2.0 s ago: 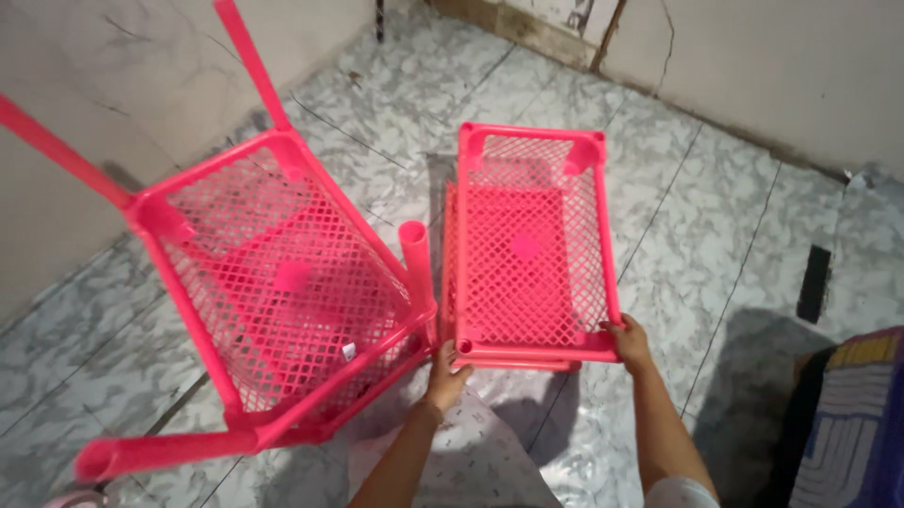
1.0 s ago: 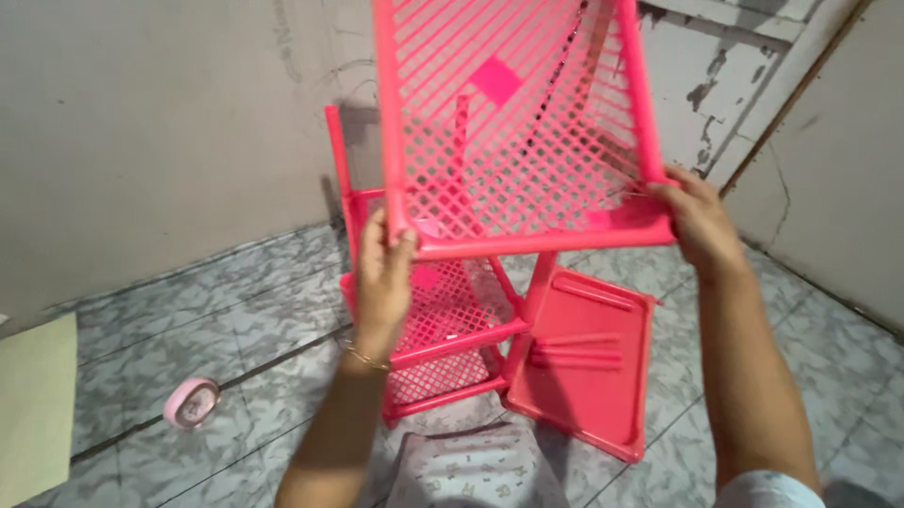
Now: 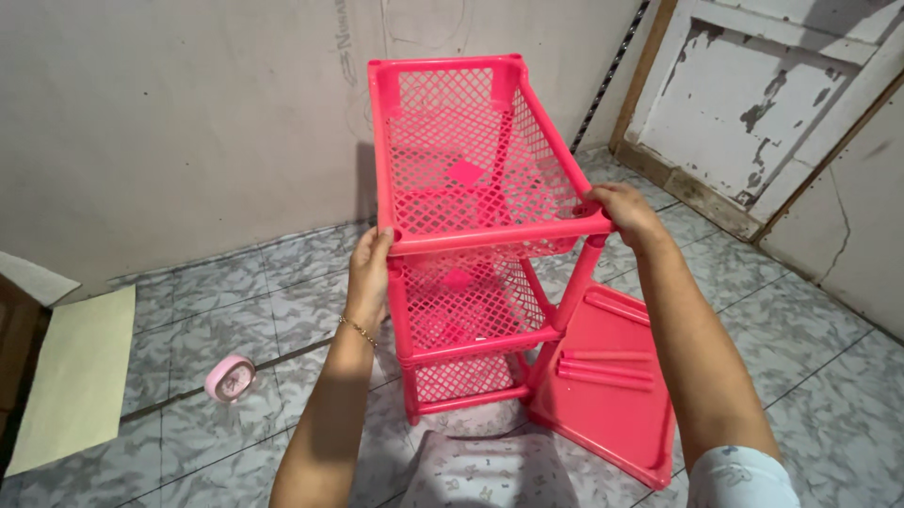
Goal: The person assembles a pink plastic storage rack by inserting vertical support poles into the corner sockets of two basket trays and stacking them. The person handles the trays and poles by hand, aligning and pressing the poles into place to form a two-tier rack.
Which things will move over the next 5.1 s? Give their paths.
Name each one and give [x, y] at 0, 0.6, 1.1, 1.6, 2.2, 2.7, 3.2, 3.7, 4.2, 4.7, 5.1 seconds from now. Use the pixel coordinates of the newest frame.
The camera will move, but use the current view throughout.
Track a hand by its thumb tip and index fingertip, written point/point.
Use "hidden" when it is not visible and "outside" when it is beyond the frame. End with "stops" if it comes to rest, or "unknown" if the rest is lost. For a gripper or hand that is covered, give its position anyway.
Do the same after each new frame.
left hand: [386, 232]/[395, 223] [390, 243]/[398, 237] [382, 236]/[396, 236] [383, 241]/[394, 239] [391, 259]/[391, 248] [406, 280]/[392, 256] [405, 279]/[383, 256] [417, 277]/[388, 246] [407, 283]/[407, 271] [385, 249]/[406, 243] [386, 253]/[404, 250]
right hand: [590, 194]/[581, 197] [596, 199]/[588, 204] [603, 196]/[594, 184] [608, 203]/[590, 196] [605, 204]/[591, 195] [609, 209]/[594, 200] [614, 230]/[616, 200] [583, 259]/[615, 227] [471, 269]/[479, 236] [396, 262]/[392, 234] [398, 263]/[391, 236]

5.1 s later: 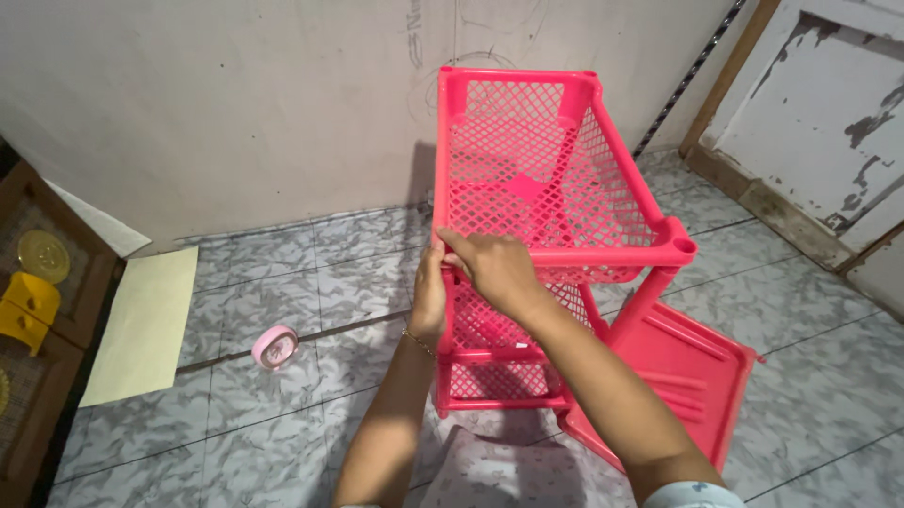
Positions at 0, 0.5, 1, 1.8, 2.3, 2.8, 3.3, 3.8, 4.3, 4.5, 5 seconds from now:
pink mesh basket tray: [537, 175] [537, 170] [538, 170] [537, 170] [534, 175] [533, 174] [531, 173] [539, 170] [533, 173] [532, 171] [520, 187]
pink two-tier plastic rack: [511, 313] [513, 310] [514, 307] [517, 303] [517, 304] [514, 299] [516, 299] [519, 307] [502, 302] [494, 297] [475, 299]
left hand: [435, 245]/[453, 243] [438, 244]/[458, 243] [438, 247]/[456, 246] [441, 265]/[432, 249] [647, 277]/[659, 233] [655, 276]/[660, 230] [621, 283]/[622, 249] [458, 297]/[434, 274] [413, 266]/[394, 240] [400, 250]/[381, 217] [481, 320]/[475, 294]
right hand: [448, 259]/[444, 230] [444, 284]/[455, 234] [447, 285]/[455, 237] [673, 247]/[688, 238] [684, 235]/[656, 233] [678, 240]/[661, 241] [687, 241]/[661, 241] [647, 286]/[640, 273] [587, 317]/[596, 295] [561, 323]/[570, 299] [523, 353]/[533, 316]

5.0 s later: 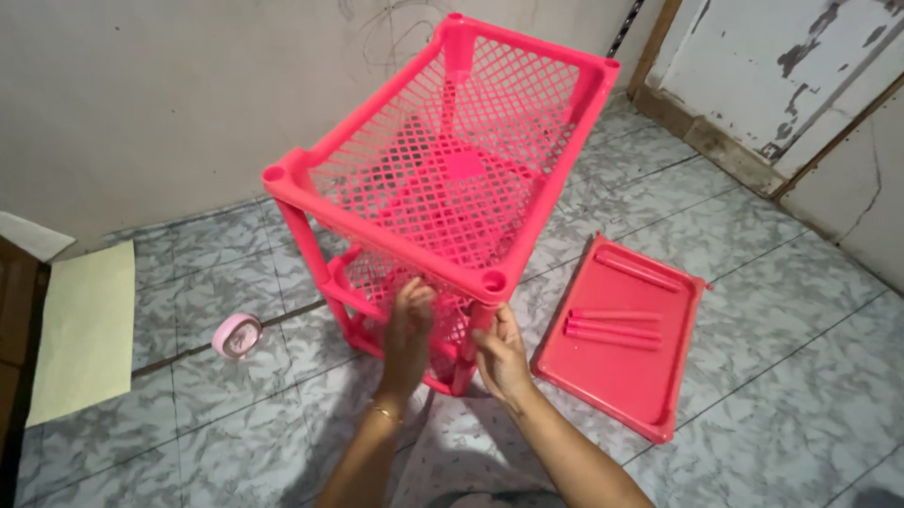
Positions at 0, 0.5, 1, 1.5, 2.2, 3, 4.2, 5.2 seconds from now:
pink mesh basket tray: [455, 158] [445, 158] [436, 160] [469, 141] [454, 126] [468, 140] [435, 147] [447, 157]
pink two-tier plastic rack: [421, 282] [419, 280] [421, 272] [452, 268] [446, 256] [458, 261] [441, 260] [447, 281]
left hand: [427, 305]/[420, 277] [480, 320]/[426, 283] [463, 332]/[456, 322] [425, 300]/[416, 284] [313, 245]/[306, 229] [370, 222]/[342, 186] [478, 304]/[468, 292] [425, 291]/[423, 272]
right hand: [474, 333]/[482, 294] [553, 230]/[536, 229] [564, 132]/[541, 143] [606, 159]/[589, 160] [601, 214]/[602, 213] [569, 265]/[572, 266] [581, 199]/[593, 183] [433, 270]/[419, 238]

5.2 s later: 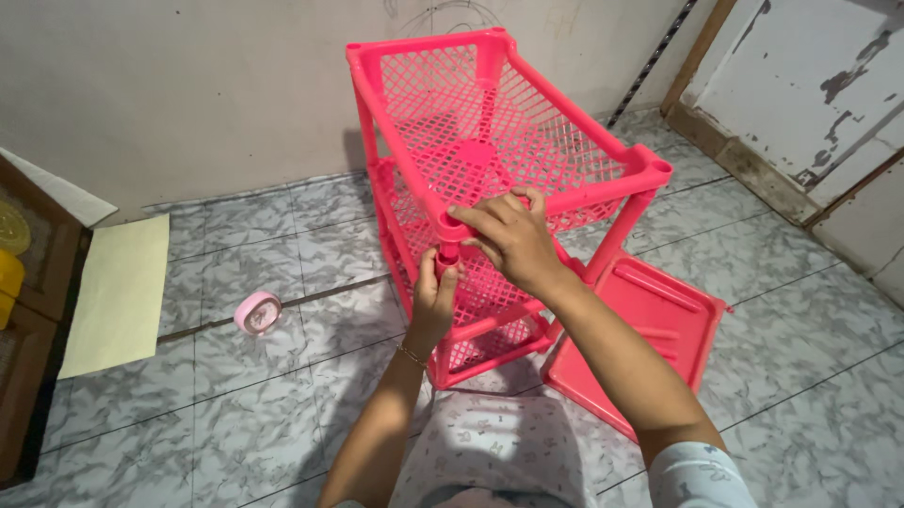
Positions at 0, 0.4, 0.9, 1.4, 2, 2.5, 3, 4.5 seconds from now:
pink mesh basket tray: [487, 138] [490, 141] [492, 138] [493, 141] [493, 138] [477, 143] [469, 134] [468, 125]
pink two-tier plastic rack: [473, 261] [475, 268] [478, 264] [480, 264] [482, 262] [472, 267] [456, 269] [451, 266]
left hand: [452, 268]/[451, 251] [460, 275]/[443, 262] [467, 276]/[444, 261] [469, 278]/[441, 220] [469, 276]/[442, 223] [460, 277]/[405, 230] [365, 221]/[317, 183] [537, 216]/[521, 191]
right hand: [465, 244]/[455, 212] [467, 251]/[460, 227] [468, 261]/[460, 237] [449, 277]/[455, 229] [451, 274]/[452, 232] [651, 167]/[636, 173] [592, 245]/[594, 222] [572, 224]/[586, 202]

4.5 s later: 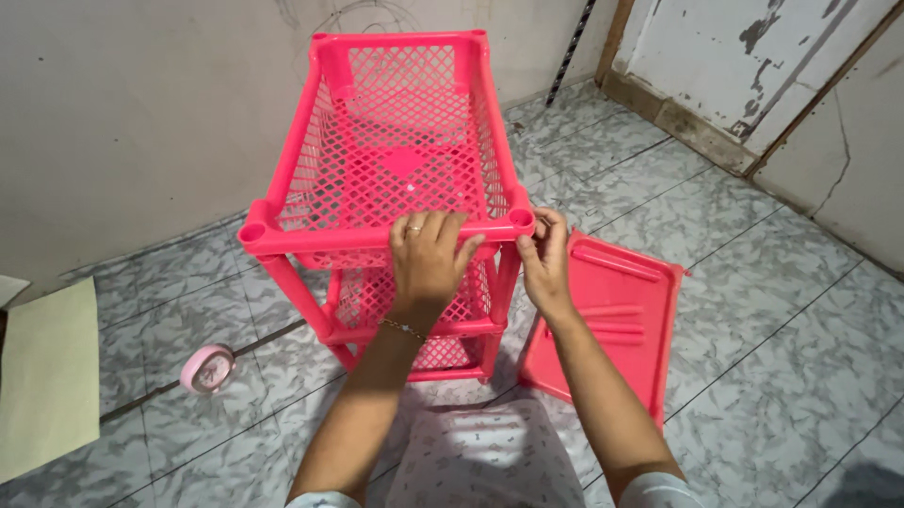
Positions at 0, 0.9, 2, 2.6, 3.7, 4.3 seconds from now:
pink mesh basket tray: [398, 148] [398, 171] [398, 171] [398, 171] [389, 163] [386, 162]
pink support pole: [610, 337] [610, 337] [625, 299] [647, 282] [544, 161] [501, 148]
left hand: [483, 238]/[462, 214] [506, 266]/[503, 239] [561, 373]/[549, 339] [566, 348]/[555, 321] [498, 223]/[492, 196] [515, 235]/[495, 216]
right hand: [522, 237]/[533, 210] [570, 319]/[565, 324] [636, 342]/[657, 349] [679, 322]/[682, 325] [502, 194]/[506, 158] [511, 204]/[499, 155]

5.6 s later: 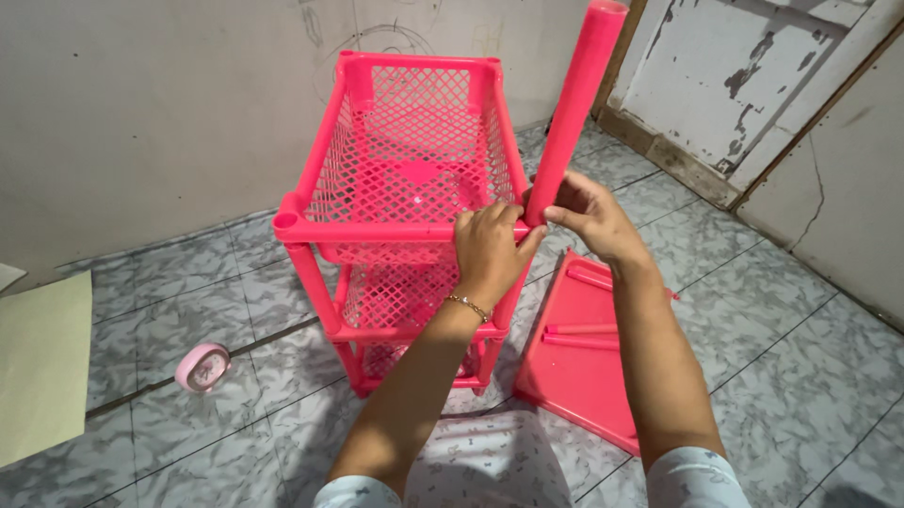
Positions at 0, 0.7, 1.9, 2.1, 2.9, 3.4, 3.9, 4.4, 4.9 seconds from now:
pink mesh basket tray: [412, 159] [414, 161] [413, 162] [415, 161] [417, 162] [421, 168] [424, 152] [435, 151] [442, 147]
pink two-tier plastic rack: [417, 294] [417, 294] [417, 294] [417, 294] [417, 294] [417, 294] [431, 290] [452, 279] [475, 266]
pink support pole: [573, 113] [569, 115] [574, 116] [575, 118] [578, 115] [577, 124] [580, 92] [617, 96] [612, 135]
left hand: [541, 231]/[522, 217] [542, 233]/[522, 215] [543, 235]/[525, 216] [542, 235]/[524, 215] [545, 236]/[526, 219] [449, 234]/[430, 200] [310, 224]/[315, 233] [406, 248]/[402, 247] [471, 335]/[439, 313]
right hand: [543, 213]/[538, 180] [539, 213]/[542, 175] [537, 216]/[539, 183] [541, 220]/[539, 182] [540, 221]/[535, 191] [535, 252]/[554, 211] [531, 241]/[543, 207] [565, 200]/[580, 173] [605, 301]/[601, 302]

